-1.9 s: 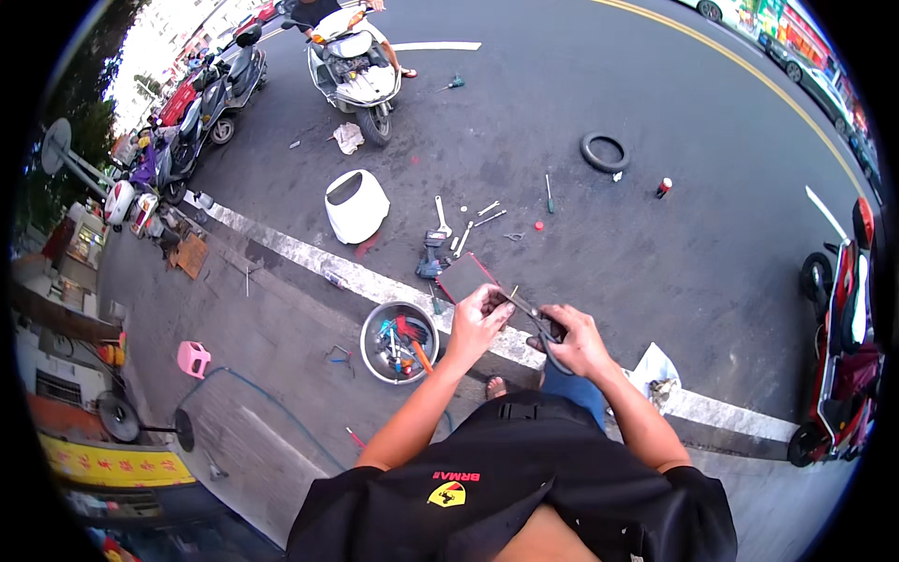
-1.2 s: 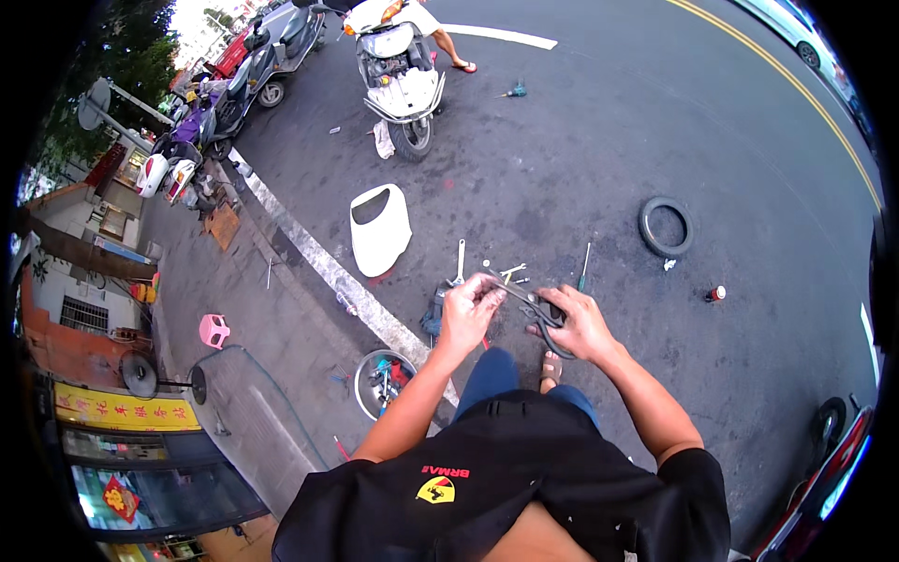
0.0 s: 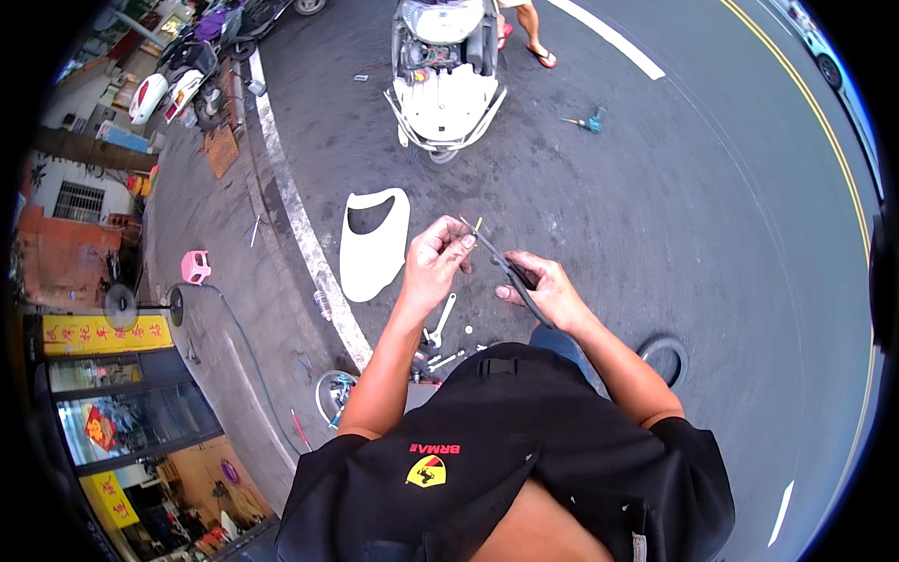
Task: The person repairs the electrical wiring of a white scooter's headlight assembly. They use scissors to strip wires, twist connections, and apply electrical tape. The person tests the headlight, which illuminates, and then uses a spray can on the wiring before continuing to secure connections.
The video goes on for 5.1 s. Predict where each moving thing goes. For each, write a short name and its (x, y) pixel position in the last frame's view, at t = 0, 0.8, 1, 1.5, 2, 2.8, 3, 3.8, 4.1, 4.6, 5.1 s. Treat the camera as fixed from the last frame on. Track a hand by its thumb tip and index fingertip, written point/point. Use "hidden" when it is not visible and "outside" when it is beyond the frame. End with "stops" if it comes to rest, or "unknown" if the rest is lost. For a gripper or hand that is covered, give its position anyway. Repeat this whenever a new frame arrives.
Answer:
black-handled scissors: (511, 274) (517, 50) (479, 89) (447, 52) (420, 50) (403, 70) (406, 71) (427, 77) (511, 79) (501, 154) (441, 111)
short yellow wire: (476, 228) (432, 92) (408, 61) (397, 52) (390, 45) (392, 61) hidden hidden hidden hidden hidden
left hand: (471, 237)/(468, 242) (416, 84)/(418, 83) (386, 57)/(392, 58) (380, 39)/(380, 39) (389, 50)/(387, 51) (388, 64)/(387, 66) (389, 59)/(391, 61) (410, 63)/(408, 65) (392, 82)/(394, 83) (402, 102)/(406, 105) (454, 194)/(456, 195)
right hand: (496, 294)/(500, 260) (505, 52)/(506, 62) (469, 102)/(473, 82) (441, 62)/(443, 48) (420, 60)/(418, 48) (394, 81)/(409, 69) (400, 82)/(413, 65) (412, 81)/(424, 81) (504, 72)/(507, 83) (491, 151)/(512, 147) (449, 112)/(441, 109)

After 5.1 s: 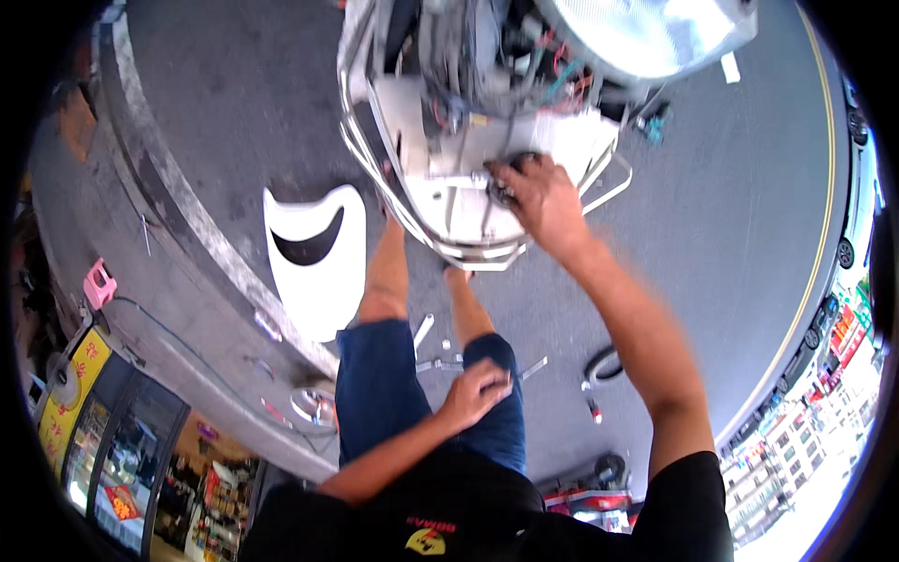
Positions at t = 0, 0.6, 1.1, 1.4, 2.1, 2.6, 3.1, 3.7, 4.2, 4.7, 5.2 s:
short yellow wire: hidden (439, 180) (453, 174) (515, 168) (492, 164) (522, 163) (528, 162) (530, 146) (494, 158) (482, 157) (472, 156)
left hand: (506, 386)/(506, 379) (423, 182)/(409, 174) (428, 186)/(423, 174) (478, 169)/(481, 151) (450, 170)/(450, 155) (472, 155)/(477, 141) (475, 154)/(480, 141) (474, 155)/(478, 140) (491, 178)/(482, 145) (471, 158)/(465, 145) (459, 157)/(453, 147)
right hand: (512, 189)/(495, 168) (499, 199)/(490, 171) (492, 194)/(505, 172) (512, 168)/(523, 149) (481, 175)/(491, 163) (500, 180)/(505, 155) (507, 176)/(513, 157) (506, 161)/(509, 143) (484, 174)/(493, 159) (484, 164)/(489, 148) (484, 165)/(498, 146)

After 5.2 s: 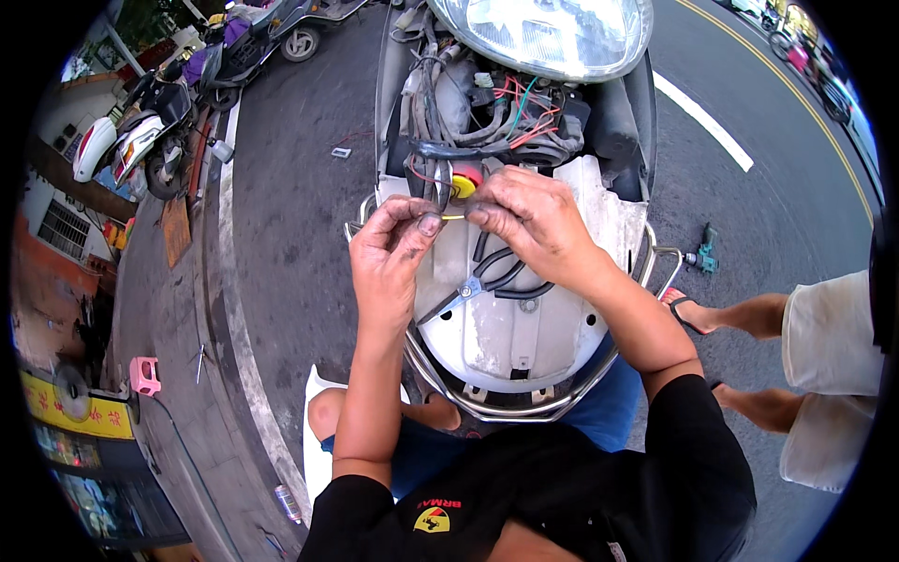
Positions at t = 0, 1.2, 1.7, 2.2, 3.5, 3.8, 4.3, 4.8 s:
short yellow wire: (452, 216) (450, 216) (451, 214) (452, 207) (450, 218) (448, 222) (487, 182) (490, 185)
left hand: (438, 218)/(434, 213) (433, 216)/(432, 213) (436, 221)/(429, 209) (429, 210)/(433, 200) (442, 218)/(442, 212) (440, 217)/(438, 211) (463, 227)/(469, 220) (457, 229)/(461, 221)
right hand: (469, 226)/(474, 192) (465, 230)/(474, 206) (474, 233)/(473, 198) (470, 226)/(472, 199) (464, 231)/(466, 205) (461, 236)/(464, 214) (490, 174)/(484, 171) (481, 203)/(483, 185)

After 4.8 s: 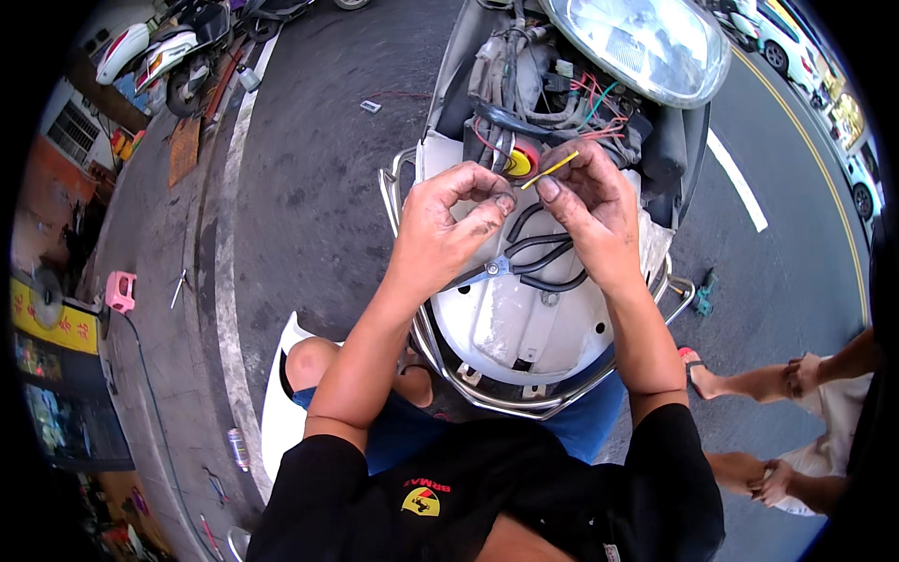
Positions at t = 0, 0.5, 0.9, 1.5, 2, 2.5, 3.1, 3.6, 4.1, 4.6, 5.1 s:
short yellow wire: (549, 170) (559, 172) (575, 165) (569, 161) (545, 187) (544, 178) (542, 183) (534, 192) (536, 197) (626, 143) (623, 148)
left hand: (503, 204)/(507, 197) (514, 206)/(514, 203) (522, 210)/(518, 203) (522, 206)/(519, 200) (489, 170)/(497, 160) (476, 176)/(492, 160) (469, 178)/(489, 160) (478, 181)/(488, 168) (470, 165)/(483, 162) (544, 84)/(545, 46) (534, 62)/(531, 44)
right hand: (539, 184)/(544, 167) (539, 185)/(534, 172) (539, 182)/(538, 171) (535, 187)/(544, 178) (520, 192)/(527, 181) (527, 181)/(523, 172) (520, 188)/(522, 179) (511, 200)/(513, 183) (515, 202)/(518, 190) (611, 130)/(607, 128) (607, 133)/(604, 132)

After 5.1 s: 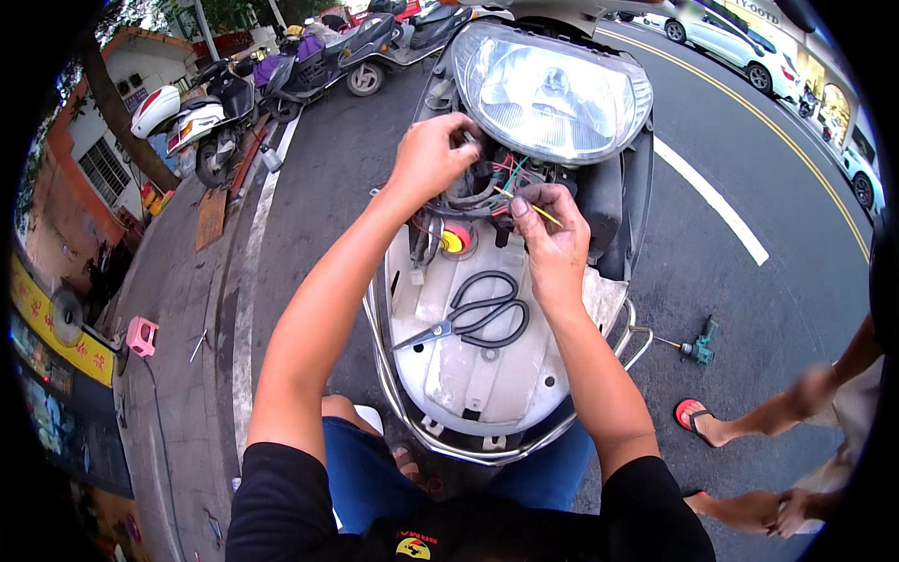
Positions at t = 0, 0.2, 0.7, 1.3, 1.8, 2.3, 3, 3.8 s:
short yellow wire: (535, 209) (531, 205) (526, 172) (492, 122) (491, 123) (486, 124) (494, 129) (493, 132)
small wiring connector: (469, 139) (458, 116) (478, 104) (490, 113) (482, 115) (480, 115) (474, 124) (477, 126)
left hand: (473, 148)/(472, 132) (457, 118)/(465, 110) (474, 115)/(482, 102) (488, 124)/(485, 101) (477, 127)/(478, 112) (471, 114)/(488, 109) (467, 132)/(485, 117) (471, 118)/(485, 118)
right hand: (516, 200)/(518, 199) (514, 202)/(518, 199) (507, 168)/(516, 168) (478, 120)/(489, 110) (479, 124)/(484, 113) (477, 126)/(480, 116) (480, 130)/(489, 121) (479, 129)/(490, 122)

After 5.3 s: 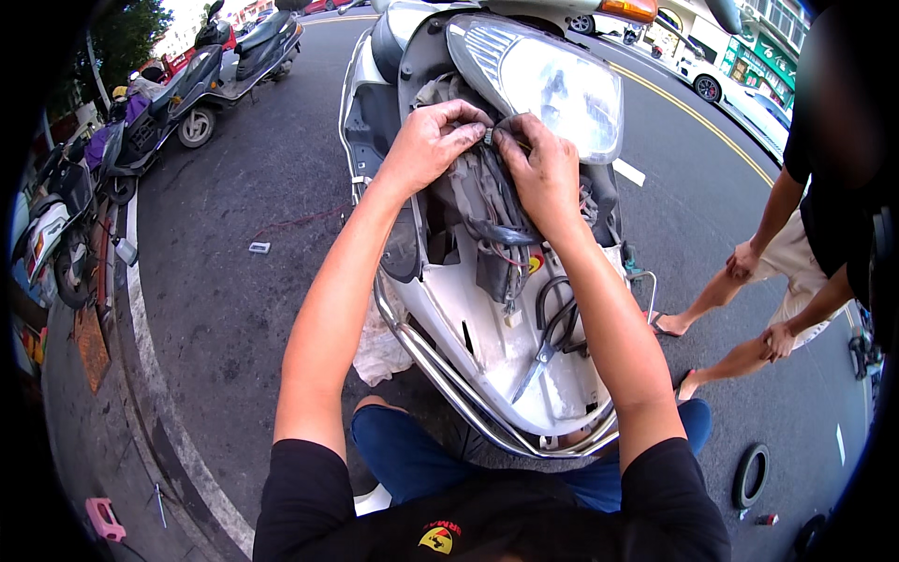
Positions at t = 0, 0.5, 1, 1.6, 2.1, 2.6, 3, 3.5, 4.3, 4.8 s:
short yellow wire: (511, 138) (512, 138) (512, 140) hidden hidden (500, 134) (501, 144) (496, 139) (491, 120) (501, 137)

